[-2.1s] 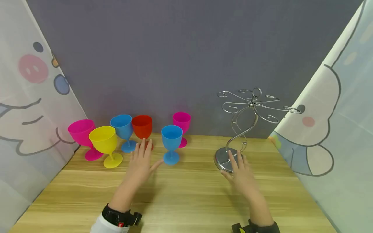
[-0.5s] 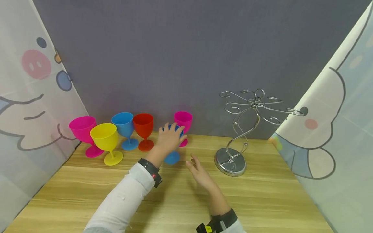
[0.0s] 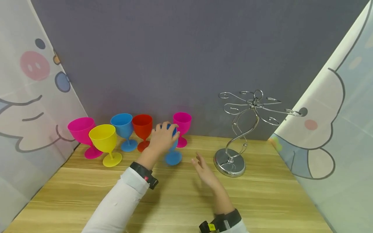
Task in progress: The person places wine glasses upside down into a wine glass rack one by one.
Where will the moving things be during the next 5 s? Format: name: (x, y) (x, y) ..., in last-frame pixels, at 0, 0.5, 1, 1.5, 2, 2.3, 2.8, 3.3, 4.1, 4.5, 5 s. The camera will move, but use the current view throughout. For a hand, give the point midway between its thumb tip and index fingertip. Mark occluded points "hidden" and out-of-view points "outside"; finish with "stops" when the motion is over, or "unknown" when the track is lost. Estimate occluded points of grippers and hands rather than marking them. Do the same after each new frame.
blue plastic wine glass: (173, 142) (170, 139) (164, 141) (175, 146) (183, 151) (189, 154) (192, 155) (193, 156) (193, 157) (193, 155) (215, 138)
left hand: (177, 130) (165, 126) (144, 131) (155, 138) (168, 146) (177, 152) (181, 153) (183, 156) (184, 156) (184, 154) (143, 122)
right hand: (194, 157) (197, 156) (197, 157) (198, 156) (197, 154) (194, 155) (193, 156) (193, 157) (193, 158) (193, 156) (217, 140)

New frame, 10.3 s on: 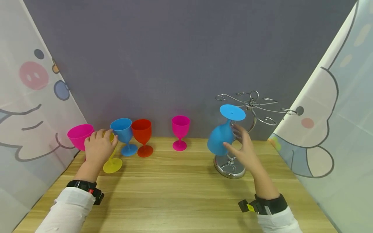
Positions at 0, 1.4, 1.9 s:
right hand: (231, 135) (268, 92) (263, 91)

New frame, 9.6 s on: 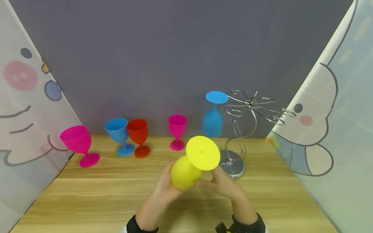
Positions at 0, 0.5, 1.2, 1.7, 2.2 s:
right hand: (195, 173) (188, 175) (188, 176) (189, 179) (192, 178)

